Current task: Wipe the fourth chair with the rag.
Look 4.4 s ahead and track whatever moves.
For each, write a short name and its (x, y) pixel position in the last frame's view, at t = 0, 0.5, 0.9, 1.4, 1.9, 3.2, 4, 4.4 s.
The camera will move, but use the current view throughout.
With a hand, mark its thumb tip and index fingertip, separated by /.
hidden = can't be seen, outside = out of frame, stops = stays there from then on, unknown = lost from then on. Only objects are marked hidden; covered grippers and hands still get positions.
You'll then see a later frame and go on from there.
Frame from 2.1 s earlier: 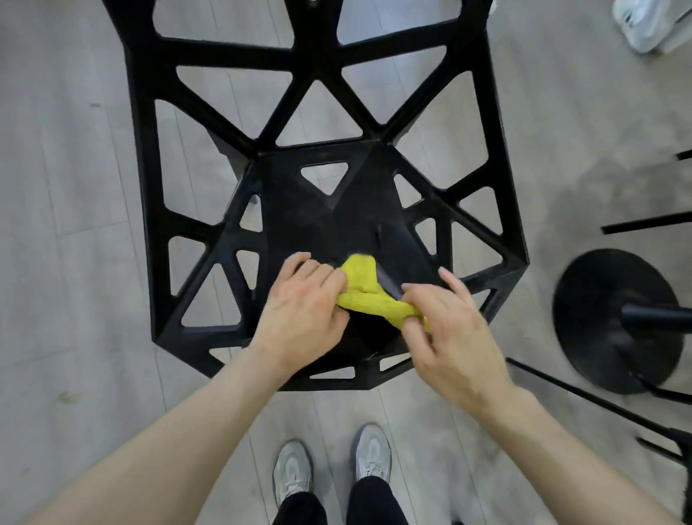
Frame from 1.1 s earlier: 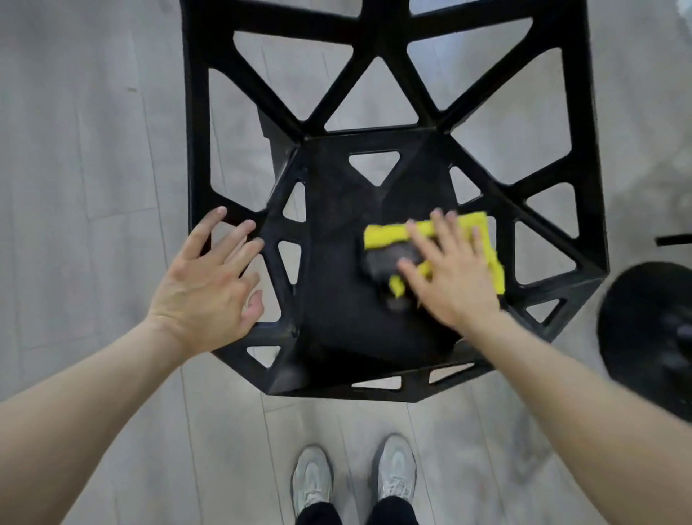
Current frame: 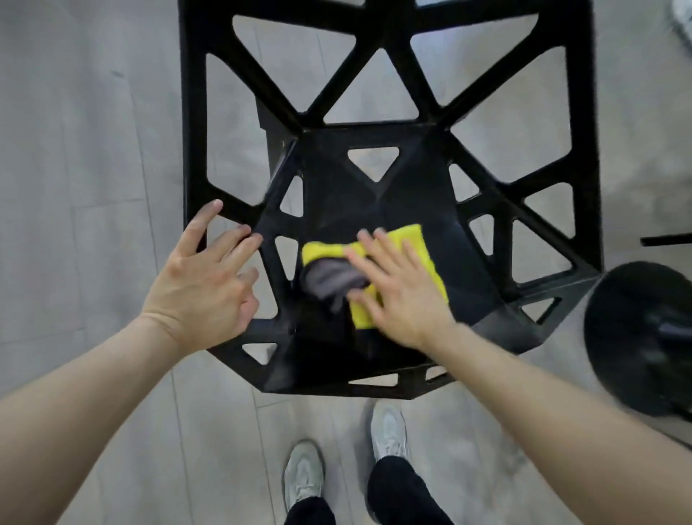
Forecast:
yellow and grey rag: (370, 276) (432, 337) (454, 188) (464, 204) (412, 332) (429, 315) (397, 329) (346, 367)
black lattice chair: (376, 203) (376, 203) (376, 203) (376, 203) (376, 203) (376, 203) (399, 194) (422, 211)
left hand: (247, 284)/(233, 279) (371, 330)/(348, 229) (387, 352)/(351, 239) (392, 354)/(358, 237) (379, 345)/(359, 268) (362, 288)/(361, 286) (273, 308)/(279, 297) (274, 308)/(295, 292)
right hand: (356, 288)/(351, 243) (436, 356)/(418, 308) (443, 202)/(447, 160) (456, 217)/(452, 181) (395, 360)/(394, 317) (410, 317)/(424, 293) (392, 338)/(405, 314) (329, 370)/(333, 345)

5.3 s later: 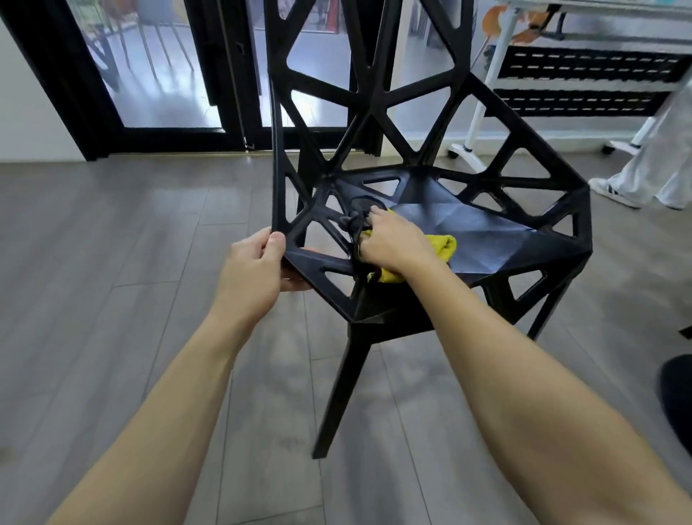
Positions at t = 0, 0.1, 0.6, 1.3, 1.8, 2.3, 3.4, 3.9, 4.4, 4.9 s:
yellow and grey rag: (395, 244) (383, 261) (348, 278) (362, 193) (316, 204) (321, 197) (286, 107) (308, 183) (306, 220) (368, 182)
black lattice chair: (409, 208) (406, 206) (403, 202) (424, 192) (423, 187) (417, 185) (413, 172) stops
left hand: (274, 236)/(294, 252) (275, 235)/(294, 252) (245, 210)/(299, 232) (251, 177)/(290, 202) (243, 184)/(263, 184) (249, 183)/(269, 190) (267, 170)/(273, 210) (255, 197)/(280, 201) (251, 169)/(268, 192) (263, 165)/(268, 193)
right hand: (368, 234)/(367, 231) (351, 246)/(348, 226) (317, 308)/(305, 253) (365, 166)/(353, 137) (324, 211)/(293, 174) (337, 222)/(300, 185) (297, 119)/(278, 76) (326, 200)/(296, 171) (327, 261)/(287, 224) (390, 206)/(361, 195)

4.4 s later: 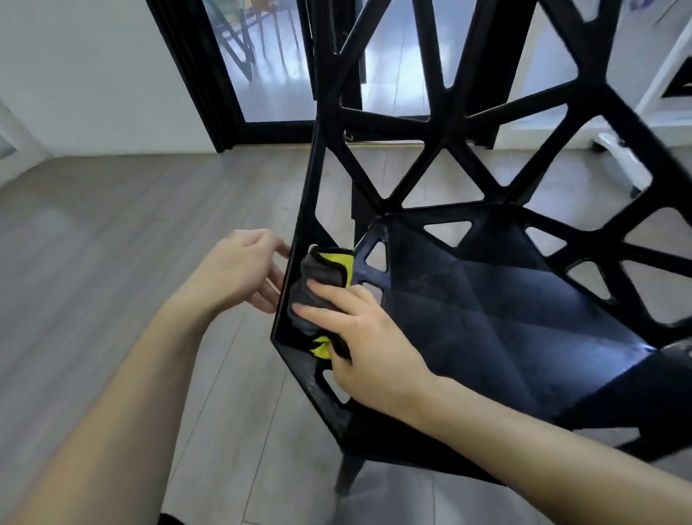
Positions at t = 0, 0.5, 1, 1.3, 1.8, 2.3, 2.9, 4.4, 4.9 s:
yellow and grey rag: (324, 300) (430, 231) (465, 242) (447, 276) (381, 383) (401, 282) (472, 297) outside (650, 433)
black lattice chair: (465, 265) (467, 260) (478, 263) (478, 263) (478, 263) (468, 252) (478, 272) (546, 290) (562, 285)
left hand: (276, 241)/(294, 261) (295, 229)/(297, 259) (441, 270)/(449, 226) (439, 201)/(413, 256) (357, 258)/(358, 256) (325, 238)/(299, 193) (304, 236)/(300, 191) (363, 271)/(377, 290) (445, 274)/(410, 274)
right hand: (340, 348)/(301, 305) (451, 265)/(421, 243) (460, 201)/(466, 191) (498, 249)/(498, 240) (365, 385)/(367, 316) (371, 276)/(374, 248) (446, 310)/(439, 276) outside (626, 439)/(624, 388)

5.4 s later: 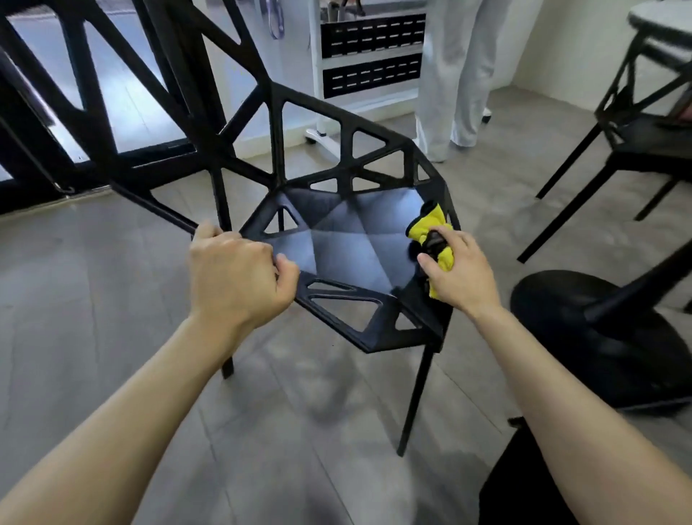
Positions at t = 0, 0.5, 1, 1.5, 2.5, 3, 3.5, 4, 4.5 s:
yellow and grey rag: (432, 247) (543, 271) outside hidden hidden hidden hidden hidden outside
black lattice chair: (297, 217) (376, 203) outside stops
left hand: (271, 249)/(254, 280) (418, 248)/(390, 270) outside unknown
right hand: (422, 256)/(432, 230) (527, 279)/(531, 254) outside unknown

